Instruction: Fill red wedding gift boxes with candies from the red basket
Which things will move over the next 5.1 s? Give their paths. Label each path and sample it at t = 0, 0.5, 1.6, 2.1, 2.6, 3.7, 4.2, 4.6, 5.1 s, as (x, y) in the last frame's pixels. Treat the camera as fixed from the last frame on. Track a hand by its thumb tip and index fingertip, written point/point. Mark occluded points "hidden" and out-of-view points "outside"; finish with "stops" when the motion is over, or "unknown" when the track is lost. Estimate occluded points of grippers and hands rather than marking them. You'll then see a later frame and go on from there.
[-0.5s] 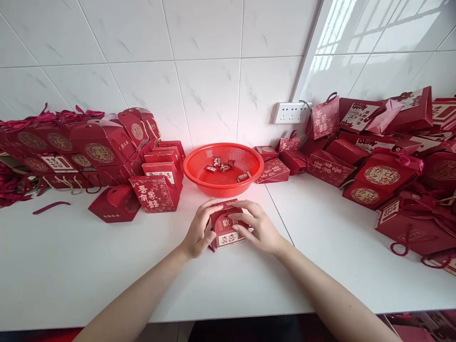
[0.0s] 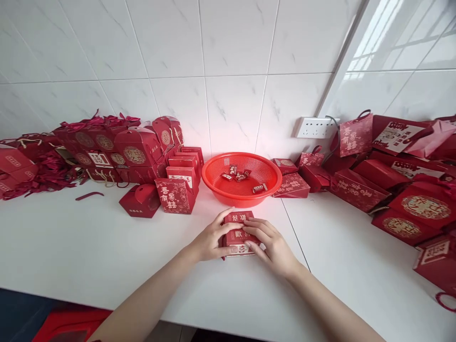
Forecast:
red gift box with white double-happiness label: (237, 234) (142, 194) (135, 187) (129, 186) (131, 186) (130, 183) (136, 182) stops
red gift box with gold round emblem: (315, 178) (315, 178) (315, 178) (315, 178) (315, 178) (315, 178) (315, 178) (315, 178) (331, 169)
left hand: (239, 253)/(243, 225) (136, 198)/(128, 178) (138, 186)/(128, 174) (147, 201)/(107, 194) (149, 201)/(120, 197) (151, 200)/(117, 194) (208, 225)/(208, 209) (249, 235)/(255, 219) (248, 236)/(255, 221)
right hand: (248, 242)/(243, 230) (257, 244)/(252, 229) (253, 250)/(244, 239) (252, 250)/(243, 241) (251, 252)/(242, 243) (251, 247)/(242, 238) (293, 206)/(291, 203) (310, 186)/(315, 184) (339, 167)/(334, 161)

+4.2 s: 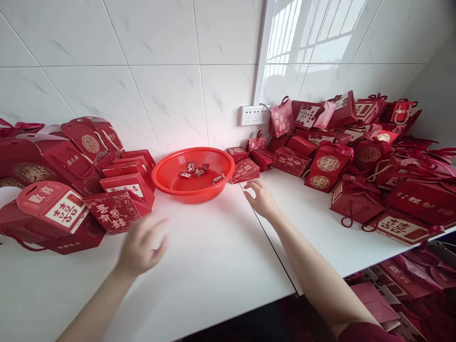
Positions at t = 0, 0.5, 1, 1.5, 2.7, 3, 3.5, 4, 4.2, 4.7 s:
red gift box with gold round emblem: (262, 160) (262, 160) (267, 152) (229, 249) (186, 229) (183, 233) (192, 228) (195, 224) (193, 227) (206, 236)
left hand: (165, 236)/(161, 219) (213, 231)/(216, 214) (212, 232)/(217, 215) unknown
right hand: (246, 192)/(244, 189) (259, 171)/(262, 168) (272, 150)/(268, 145) (234, 212)/(231, 219) (205, 221)/(211, 222) (197, 222)/(211, 230) (211, 220)/(223, 229) (210, 218)/(217, 225) (211, 223)/(217, 228) (207, 255)/(210, 257)

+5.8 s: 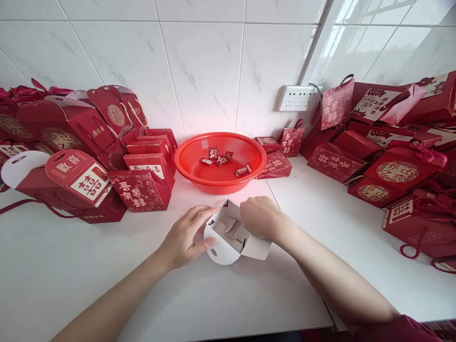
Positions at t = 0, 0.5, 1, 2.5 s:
red gift box with gold round emblem: (232, 233) (220, 223) (218, 222) (228, 230)
red and white wrapped candy: (243, 171) (243, 171) (241, 172) (313, 180)
left hand: (215, 237)/(218, 209) (211, 254)/(212, 217) (213, 244)/(210, 225) (215, 249)/(214, 245)

